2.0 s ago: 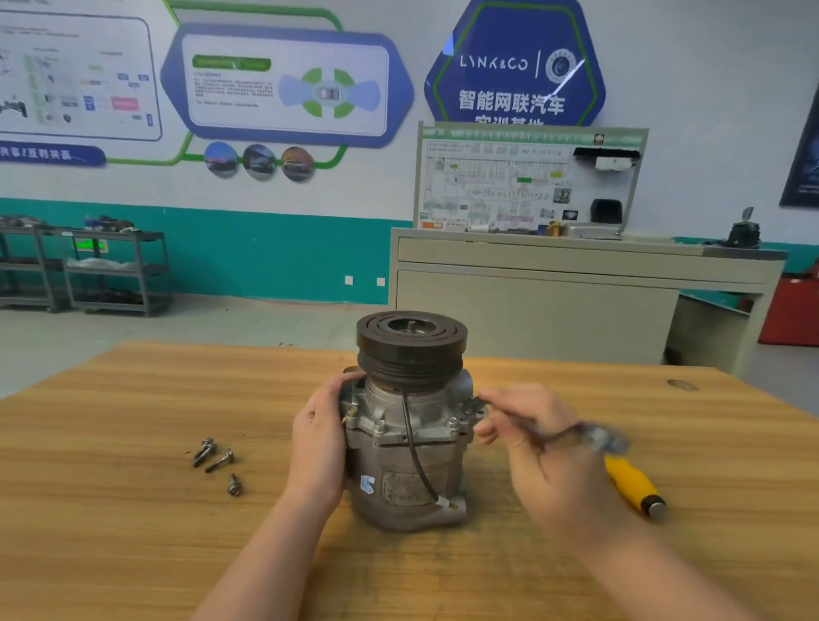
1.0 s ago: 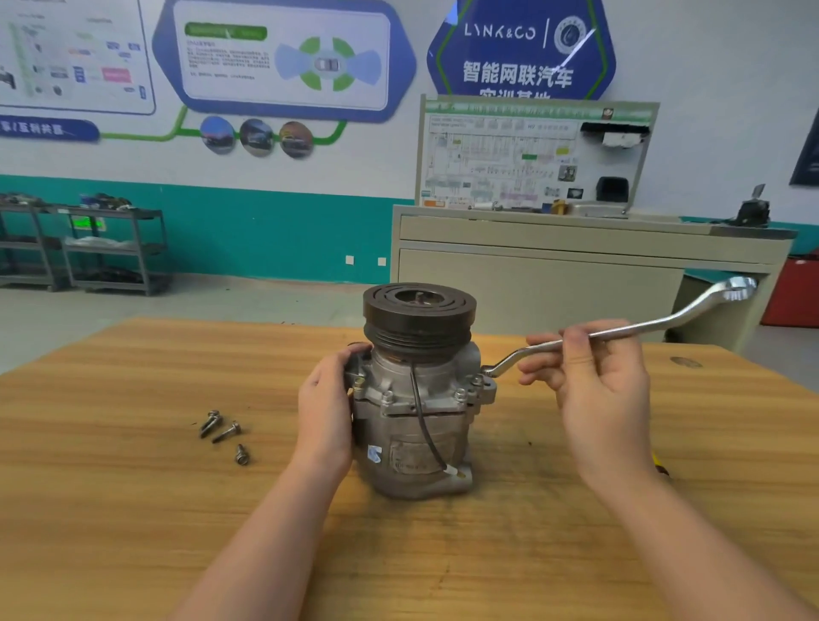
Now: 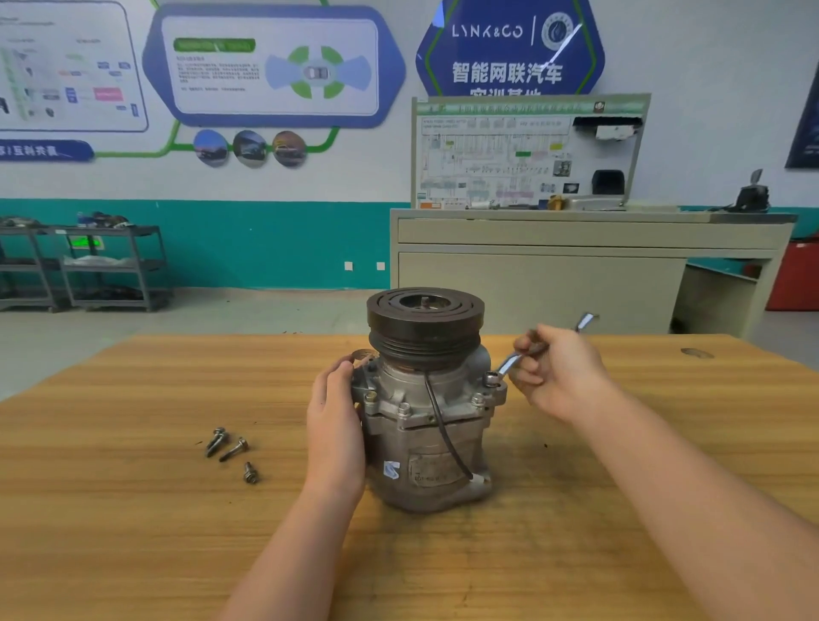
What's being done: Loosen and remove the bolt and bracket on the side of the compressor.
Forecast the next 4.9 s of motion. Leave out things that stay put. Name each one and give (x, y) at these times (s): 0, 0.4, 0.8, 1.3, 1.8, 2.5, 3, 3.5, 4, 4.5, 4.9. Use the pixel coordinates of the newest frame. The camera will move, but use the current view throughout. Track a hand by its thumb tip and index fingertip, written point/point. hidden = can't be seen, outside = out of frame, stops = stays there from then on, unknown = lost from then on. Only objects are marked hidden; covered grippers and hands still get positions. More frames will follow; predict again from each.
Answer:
silver offset ring wrench: (543, 344) (605, 326) (521, 412) (537, 338) (609, 333) (576, 346) (613, 346) (567, 402) (621, 378) (532, 335) (644, 360)
left hand: (346, 364)/(361, 351) (349, 366)/(368, 353) (344, 366)/(370, 355) (341, 369)/(374, 357) (340, 368)/(379, 355) (342, 369)/(377, 353) (341, 368)/(376, 352) (343, 369)/(378, 354) (343, 366)/(381, 347) (343, 365)/(379, 348) (344, 369)/(381, 354)
right hand: (536, 333)/(534, 336) (575, 314)/(563, 320) (489, 386)/(482, 378) (527, 332)/(530, 329) (570, 321)/(568, 327) (552, 348)/(553, 343) (570, 319)/(578, 336) (508, 372)/(518, 372) (565, 357)/(584, 346) (507, 312)/(514, 341) (541, 345)/(578, 352)

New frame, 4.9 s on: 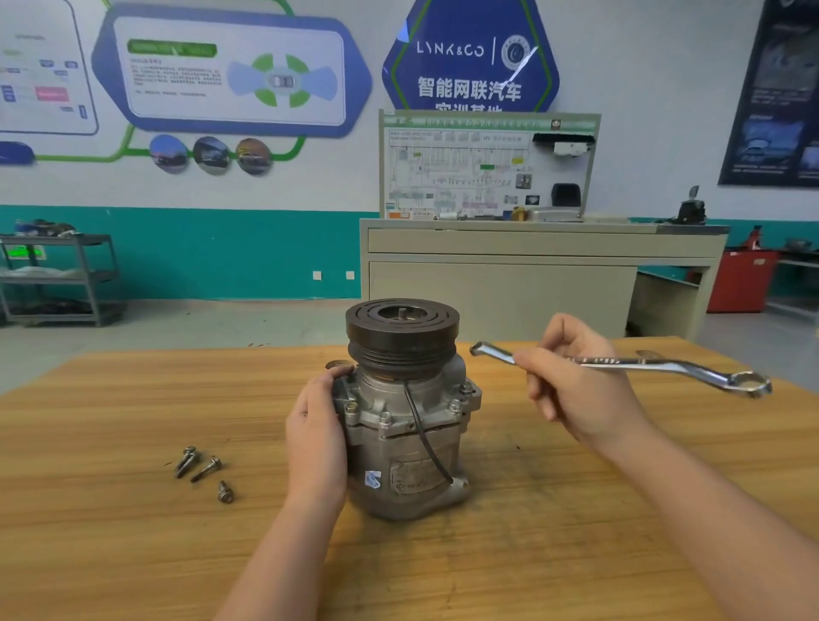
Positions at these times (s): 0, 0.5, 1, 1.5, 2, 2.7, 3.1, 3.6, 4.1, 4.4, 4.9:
silver offset ring wrench: (604, 364) (592, 351) (573, 370) (501, 396) (556, 354) (554, 398) (582, 401) (583, 373) (548, 421) (560, 351) (583, 377)
left hand: (323, 381)/(360, 365) (323, 380)/(361, 362) (325, 379)/(362, 365) (324, 382)/(361, 366) (323, 380)/(361, 359) (321, 381)/(357, 365) (321, 381)/(358, 366) (330, 373)/(363, 365) (333, 381)/(359, 363) (328, 381)/(358, 365) (297, 380)/(350, 364)
right hand: (512, 352)/(546, 359) (544, 305)/(522, 350) (495, 344)/(524, 373) (442, 360)/(483, 396) (502, 346)/(511, 362) (493, 356)/(519, 400) (507, 358)/(526, 396) (513, 349)/(537, 379) (480, 369)/(517, 406) (500, 335)/(532, 359) (507, 346)/(531, 385)

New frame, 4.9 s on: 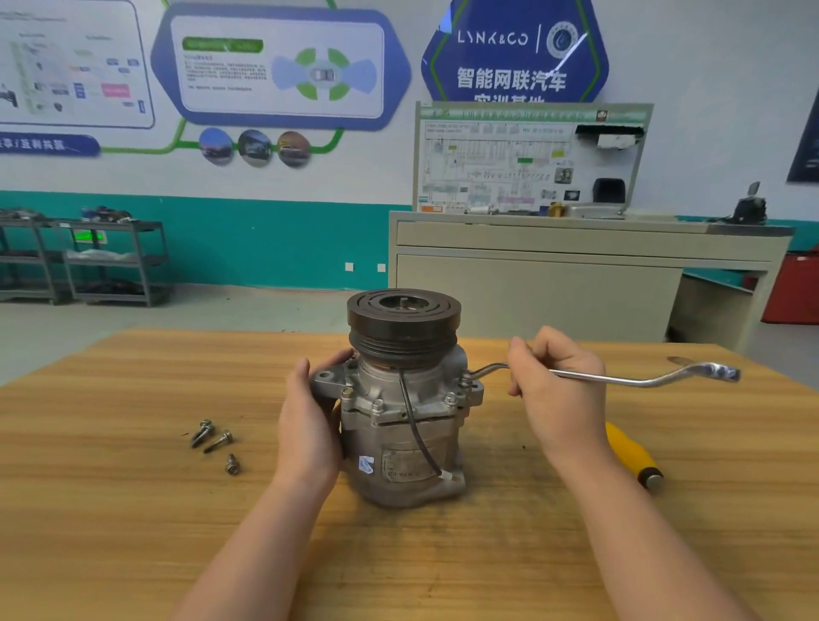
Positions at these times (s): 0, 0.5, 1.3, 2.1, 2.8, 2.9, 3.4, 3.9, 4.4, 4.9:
silver offset ring wrench: (586, 376) (560, 417) (579, 387) (593, 364) (583, 376) (569, 362) (583, 382) (587, 374) (594, 372) (538, 421)
left hand: (302, 363)/(354, 351) (331, 363)/(357, 346) stops
right hand: (510, 340)/(530, 381) (483, 351)/(518, 394) (502, 345)/(530, 387) (534, 327)/(555, 362) (516, 333)/(526, 372) (517, 324)/(521, 354) (511, 339)/(525, 382) (506, 342)/(533, 378) (533, 343)/(546, 372) (481, 364)/(512, 409)

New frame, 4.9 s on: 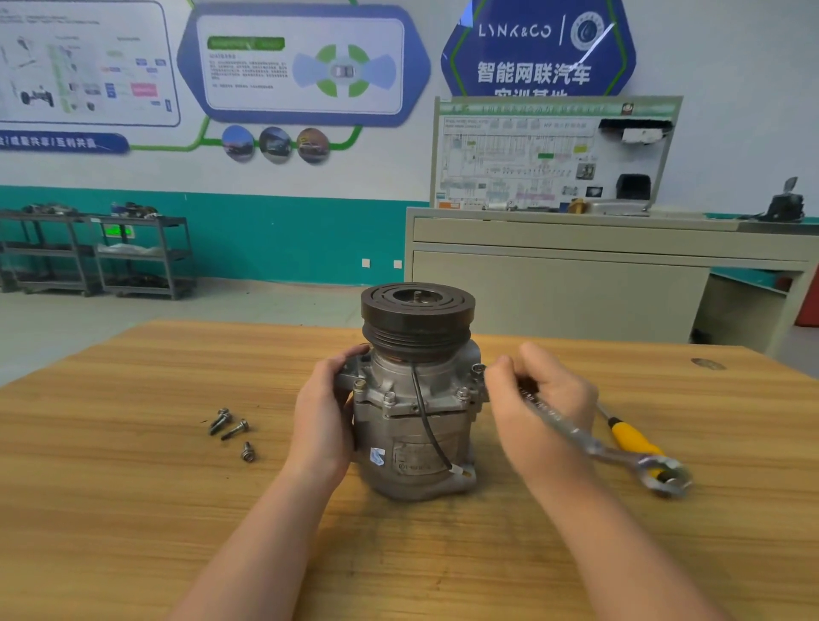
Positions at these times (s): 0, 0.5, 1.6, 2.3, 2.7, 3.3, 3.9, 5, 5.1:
silver offset ring wrench: (553, 417) (589, 370) (523, 440) (531, 400) (545, 395) (539, 396) (534, 399) (541, 399) (533, 398)
right hand: (495, 358)/(525, 404) (546, 327)/(554, 349) (481, 354)/(496, 406) (460, 364)/(498, 372) (469, 373)/(498, 371) (468, 376)/(495, 367) (464, 373)/(494, 366) (472, 369)/(493, 362) (464, 371)/(495, 362)

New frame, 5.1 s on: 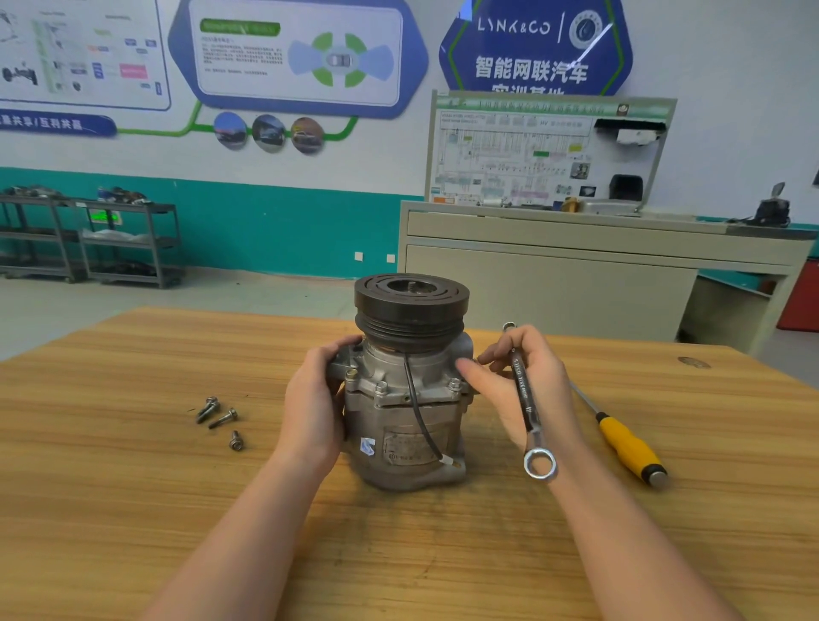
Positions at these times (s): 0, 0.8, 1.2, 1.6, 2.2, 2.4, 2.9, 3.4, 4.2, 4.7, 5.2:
silver offset ring wrench: (523, 391) (535, 390) (519, 390) (531, 393) (532, 393) (522, 394) (529, 413) (564, 426) (590, 410) (590, 381) (594, 382)
gray metal compressor with black pulley: (407, 385) (407, 386) (407, 386) (405, 386) (405, 385) (406, 385) (409, 386) (409, 386) (408, 384) (398, 395) (390, 396)
small steel bolt: hidden hidden hidden (475, 366) (472, 366) (463, 365) (432, 362) (349, 385) (249, 414) stops
left hand: (336, 347)/(368, 334) (336, 347)/(365, 335) (336, 346)/(368, 334) (334, 346)/(369, 336) (333, 344)/(367, 334) (335, 345)/(367, 332) (435, 371)/(427, 369) (241, 394)/(231, 411) (349, 327)/(374, 323) (339, 374)/(360, 353) (364, 382)/(337, 339)
right hand: (456, 363)/(487, 354) (466, 360)/(491, 354) (455, 361)/(487, 352) (470, 365)/(489, 353) (467, 364)/(489, 353) (456, 363)/(489, 353) (440, 362)/(479, 354) (534, 334)/(493, 373) (508, 382)/(514, 372) (571, 348)/(561, 360) (552, 369)/(571, 369)

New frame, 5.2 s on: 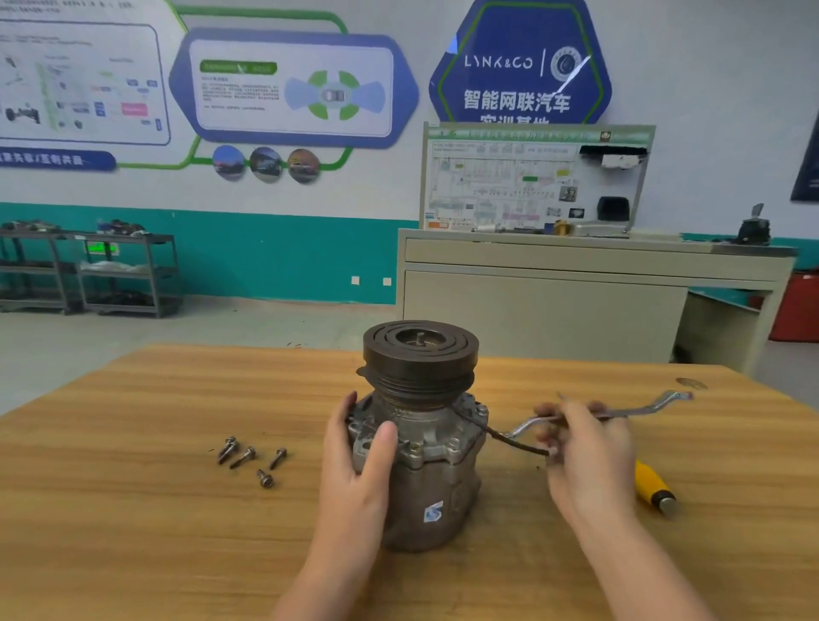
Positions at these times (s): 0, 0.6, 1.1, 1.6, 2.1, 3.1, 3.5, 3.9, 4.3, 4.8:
silver offset ring wrench: (601, 415) (557, 440) (582, 445) (489, 359) (600, 390) (524, 374) (583, 365) (560, 421) (575, 393) (597, 399)
gray metal compressor with black pulley: (418, 439) (419, 439) (421, 442) (422, 436) (420, 426) (425, 408) stops
left hand: (391, 426)/(359, 381) (454, 479)/(348, 383) (450, 473)/(360, 384) (449, 479)/(369, 388) (419, 454)/(378, 371) (427, 434)/(378, 357) (427, 433)/(380, 362) stops
right hand: (561, 402)/(579, 403) (514, 379)/(528, 433) (540, 384)/(527, 419) (488, 325)/(487, 343) (554, 371)/(539, 383) (516, 371)/(516, 366) (552, 348)/(552, 363) (502, 375)/(515, 382) (513, 349)/(522, 384) (518, 353)/(534, 389)

